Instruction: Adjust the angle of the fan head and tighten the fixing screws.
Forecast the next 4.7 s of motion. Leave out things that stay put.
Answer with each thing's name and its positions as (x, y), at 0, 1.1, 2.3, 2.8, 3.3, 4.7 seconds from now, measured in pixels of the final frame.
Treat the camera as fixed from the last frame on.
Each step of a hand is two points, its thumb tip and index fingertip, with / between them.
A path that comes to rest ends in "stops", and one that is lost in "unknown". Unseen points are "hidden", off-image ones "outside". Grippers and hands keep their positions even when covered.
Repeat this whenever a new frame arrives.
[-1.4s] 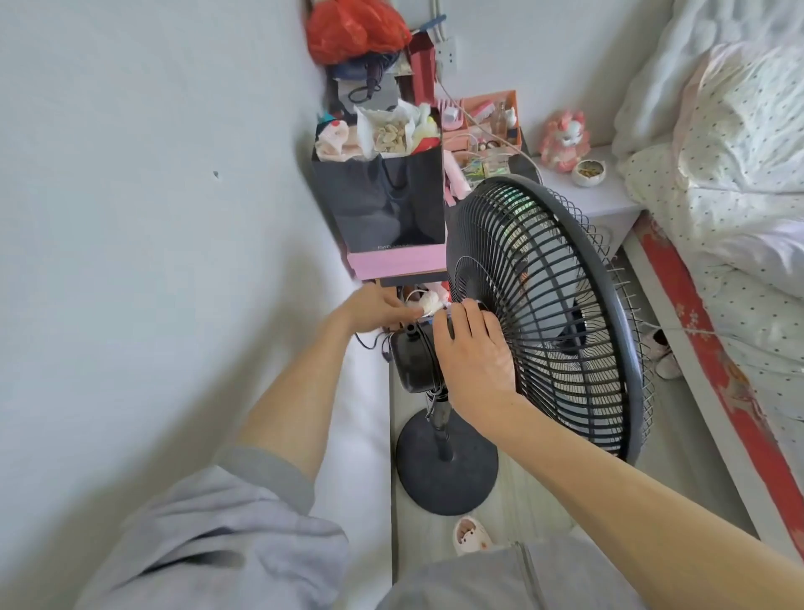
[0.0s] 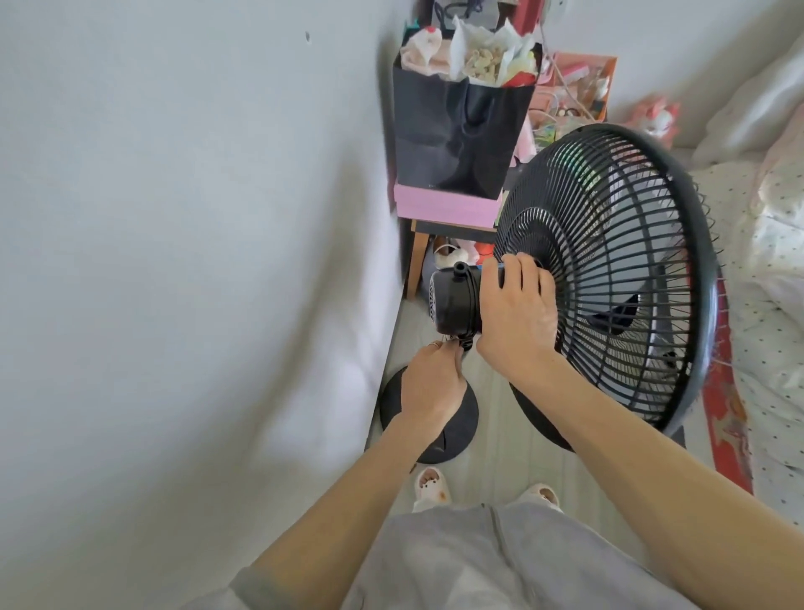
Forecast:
black fan power cord: (470, 314) (477, 293) (467, 304) (464, 314) stops
left hand: (453, 356)/(456, 359) (494, 251)/(469, 246) (442, 325)/(452, 340) (440, 335)/(448, 352) (442, 336)/(449, 349) (446, 343)/(451, 356)
right hand: (498, 323)/(500, 267) (496, 300)/(494, 252) (491, 316)/(482, 251) (488, 329)/(483, 258) (486, 326)/(478, 260) (486, 323)/(476, 255)

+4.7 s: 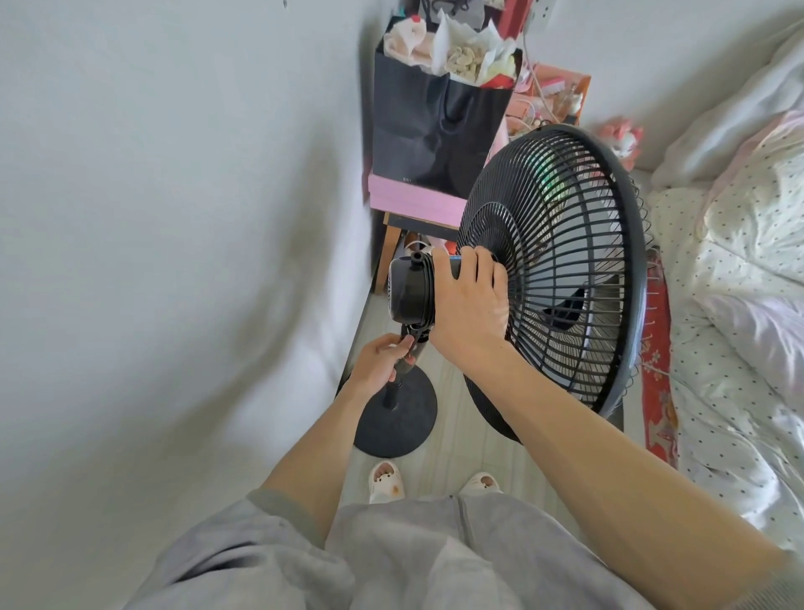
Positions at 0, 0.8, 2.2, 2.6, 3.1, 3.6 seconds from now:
black pedestal fan: (531, 279) (528, 276) (537, 272) (529, 283) (546, 306) (543, 305)
left hand: (408, 335)/(413, 349) (396, 328)/(405, 342) (425, 330)/(417, 320) (402, 339)/(406, 319) (403, 349)/(417, 320) (397, 351)/(399, 330)
right hand: (448, 317)/(443, 248) (445, 308)/(442, 243) (452, 310)/(453, 244) (443, 317)/(446, 246) (442, 316)/(463, 246) (443, 321)/(466, 250)

